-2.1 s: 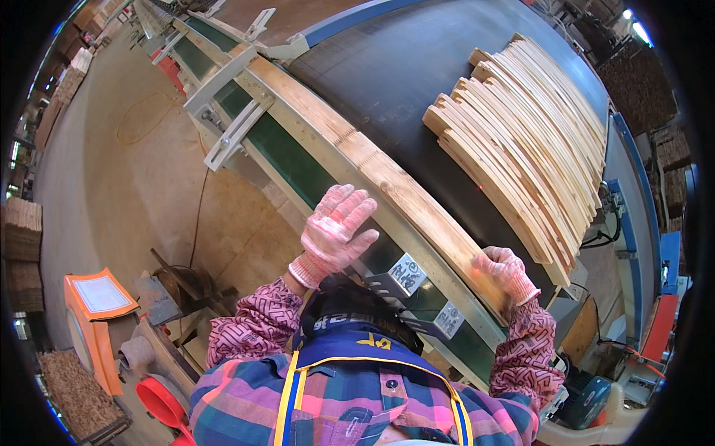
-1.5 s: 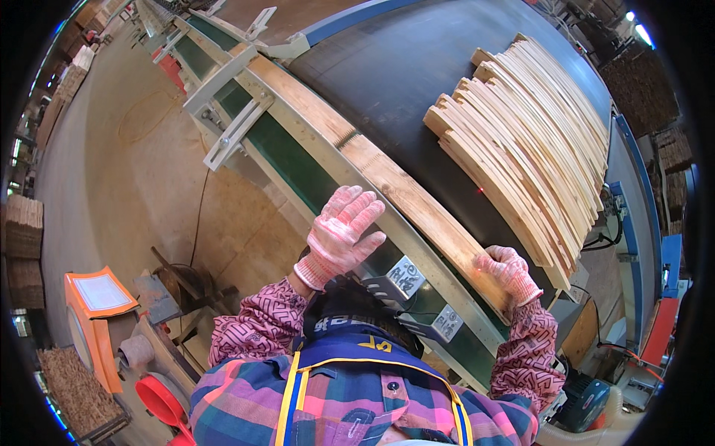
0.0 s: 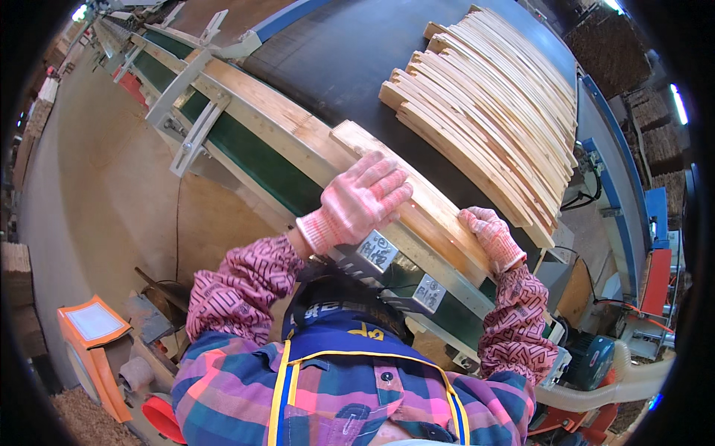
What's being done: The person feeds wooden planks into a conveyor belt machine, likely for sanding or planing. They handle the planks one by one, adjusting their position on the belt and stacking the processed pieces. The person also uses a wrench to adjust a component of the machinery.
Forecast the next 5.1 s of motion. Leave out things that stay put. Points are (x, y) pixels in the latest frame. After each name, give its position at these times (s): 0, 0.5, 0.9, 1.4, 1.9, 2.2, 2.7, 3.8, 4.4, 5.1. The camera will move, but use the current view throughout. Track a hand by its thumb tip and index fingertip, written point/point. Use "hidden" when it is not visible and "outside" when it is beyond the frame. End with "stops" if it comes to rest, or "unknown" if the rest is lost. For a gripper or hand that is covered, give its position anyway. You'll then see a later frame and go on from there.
pale wooden plank with knots: (411, 187) (457, 166) (472, 198) (470, 175) stops
long tan wooden plank: (290, 120) (290, 120) (347, 160) (323, 133) (300, 118) (276, 94) (283, 96) (238, 62) (226, 58) (226, 58)
left hand: (394, 210)/(408, 189) (425, 150)/(449, 123) (461, 192)/(481, 159) (439, 212)/(454, 178) (348, 217)/(346, 188) (325, 221)/(320, 192) (339, 195)/(334, 166) (361, 152)/(333, 111) (297, 224)/(302, 176) (297, 230)/(319, 181)
right hand: (463, 212)/(460, 218) (531, 242)/(531, 234) (485, 311)/(486, 302) (467, 259)/(469, 279) (432, 235)/(434, 227) (373, 173)/(388, 172) (370, 187)/(370, 152) (301, 107)/(304, 96) (543, 327)/(539, 308) (552, 402)/(558, 400)

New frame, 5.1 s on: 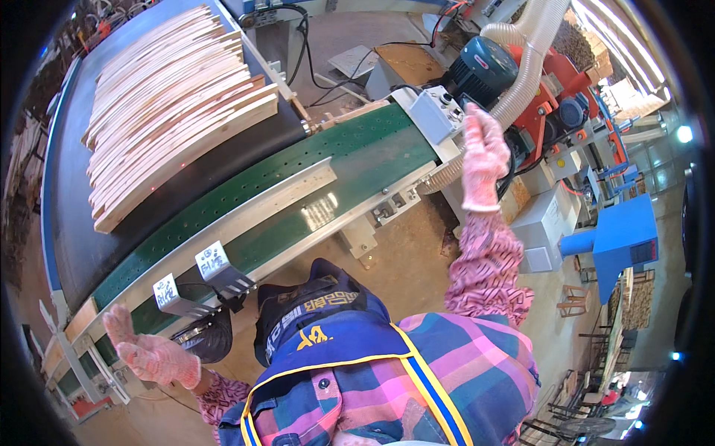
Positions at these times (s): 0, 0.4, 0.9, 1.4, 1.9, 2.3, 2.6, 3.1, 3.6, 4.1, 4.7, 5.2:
small black control knob: (452, 113) (452, 113) (440, 105) (447, 99) (445, 107) stops
left hand: (137, 354)/(110, 325) (183, 321)/(163, 288) (194, 348)/(178, 325) (204, 325)/(183, 306) (210, 318)/(192, 299) (212, 317)/(193, 301) (216, 313)/(196, 296) (223, 313)/(205, 295) (228, 313)/(208, 297) (231, 313)/(212, 296) (314, 276)/(298, 254) (319, 278)/(305, 261)
right hand: (468, 117)/(471, 109) (454, 98)/(452, 91) (445, 93)/(443, 91) (452, 95)/(449, 92) (376, 118)/(362, 104) (308, 186)/(295, 175) (283, 211)/(266, 203) (298, 210)/(287, 199) (292, 214)/(280, 204) (374, 113)/(367, 98) (461, 105)/(452, 98) (460, 107)/(460, 106)

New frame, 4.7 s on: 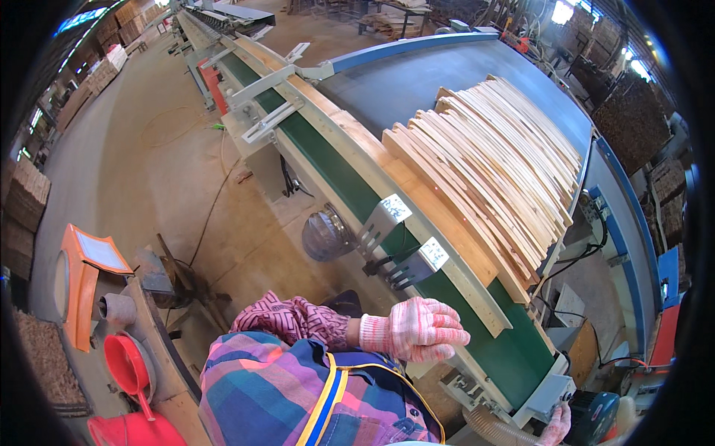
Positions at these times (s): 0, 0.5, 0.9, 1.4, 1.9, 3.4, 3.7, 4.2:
stack of wooden planks: (497, 167) (497, 167) (497, 167) (497, 167) (497, 167) (497, 167) (497, 167) (501, 149)
left hand: (451, 354)/(465, 338) (449, 358)/(460, 345) (443, 353)/(455, 340) (451, 357)/(461, 343) (446, 356)/(455, 341) (445, 346)/(458, 331) (420, 230)/(431, 216) (415, 177)/(435, 145)
right hand: (559, 413)/(564, 403) (558, 412)/(558, 412) (562, 413)/(564, 411) (556, 399)/(558, 400) (552, 401)/(555, 398) (572, 391)/(572, 397) (558, 353)/(579, 342) (499, 298)/(541, 294)

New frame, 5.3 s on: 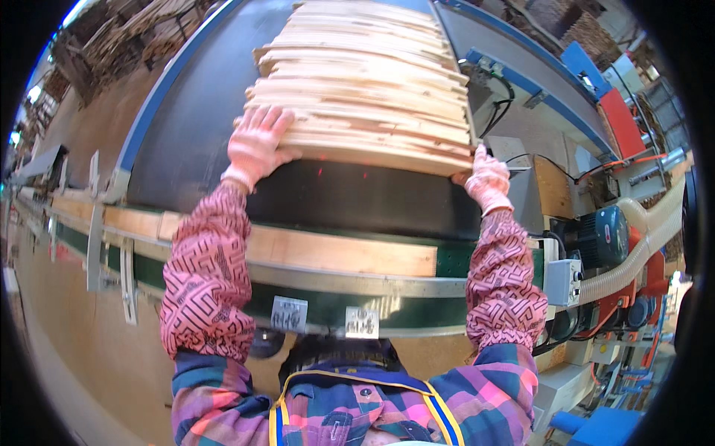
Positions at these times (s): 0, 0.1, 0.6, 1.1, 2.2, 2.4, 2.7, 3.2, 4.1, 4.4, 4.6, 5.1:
pale wooden plank with knots: (263, 243) (263, 243) (263, 243) (263, 243) (263, 243) (263, 243) (264, 236) (265, 243) (237, 237) (237, 237) (215, 231) (205, 227)
short tan wooden plank: (335, 253) (335, 253) (324, 245) (386, 216) (340, 152) (339, 160) stops
stack of wooden planks: (363, 89) (358, 95) (343, 92) stops
left hand: (292, 152)/(290, 115) (287, 150)/(289, 113) (208, 276)/(191, 258) (244, 281)/(228, 263) (255, 295)/(241, 280) (262, 296)/(248, 279) (260, 302)/(247, 286) (264, 300)/(251, 283) (310, 241)/(301, 220) (312, 249)/(308, 221) (273, 225)/(264, 199) (227, 283)/(208, 261)
right hand: (455, 180)/(484, 146) (461, 177)/(487, 141) (397, 264)/(401, 234) (454, 228)/(463, 227) (390, 156)/(383, 130) (378, 173)/(365, 136) (391, 239)/(394, 219) (383, 247)/(373, 231) (373, 245)/(366, 233) (372, 245)/(368, 235) (342, 236)/(339, 229) (315, 229)/(315, 225)

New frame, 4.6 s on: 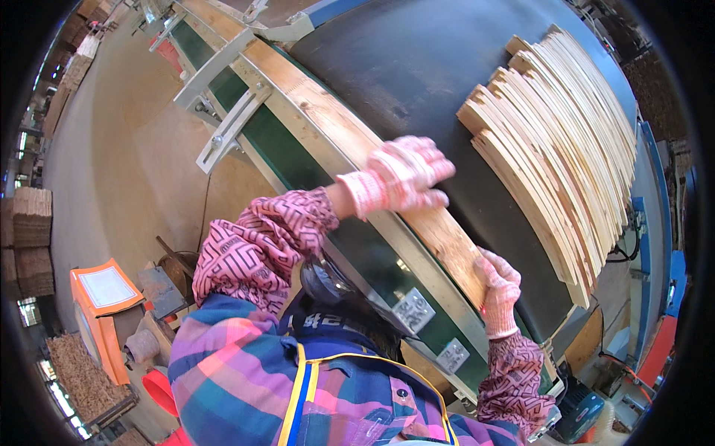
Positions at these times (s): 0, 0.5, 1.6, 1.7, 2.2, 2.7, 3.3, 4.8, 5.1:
pale wooden plank with knots: (374, 156) (361, 142) (331, 126) (337, 126) (350, 138) (356, 125) (330, 128) (322, 126) (324, 112)
left hand: (442, 205)/(448, 173) (384, 235)/(386, 202) (418, 264)/(433, 246) (403, 259)/(417, 238) (391, 244)/(402, 221) (406, 221)/(419, 167) (431, 206)/(434, 190) (412, 179)/(405, 177) (432, 191)/(424, 191)
right hand: (480, 262)/(477, 251) (463, 235)/(461, 229) (430, 196)/(422, 192) (431, 197)/(424, 192) (440, 200)/(431, 196) (456, 182)/(448, 168) (419, 216)/(421, 203) (408, 194)/(411, 195) (422, 198)/(419, 199)

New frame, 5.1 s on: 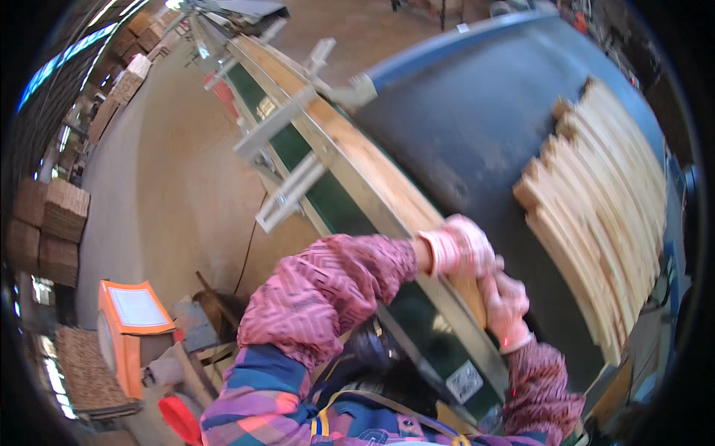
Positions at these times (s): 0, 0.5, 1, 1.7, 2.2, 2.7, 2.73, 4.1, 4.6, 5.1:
pale wooden plank with knots: (391, 184) (383, 188) (406, 180) (406, 180) (406, 180) (406, 180) (406, 180) hidden hidden hidden
long tan wooden plank: (274, 69) (274, 69) (274, 69) (274, 69) (274, 69) (274, 69) (274, 69) (264, 84) stops
left hand: (493, 270)/(484, 268) (483, 248)/(479, 233) (394, 329)/(390, 323) (233, 304)/(233, 302) (194, 195)/(193, 193) (199, 107)/(200, 104) (201, 102)/(201, 100) (217, 98)/(220, 88) stops
right hand: (484, 276)/(480, 276) (518, 311)/(528, 289) (501, 350)/(499, 335) (209, 297)/(210, 288) (180, 213)/(185, 214) (204, 149)/(207, 146) (206, 148)/(210, 144) (290, 103)/(296, 110) (295, 107)/(304, 112) (291, 104)/(295, 112)

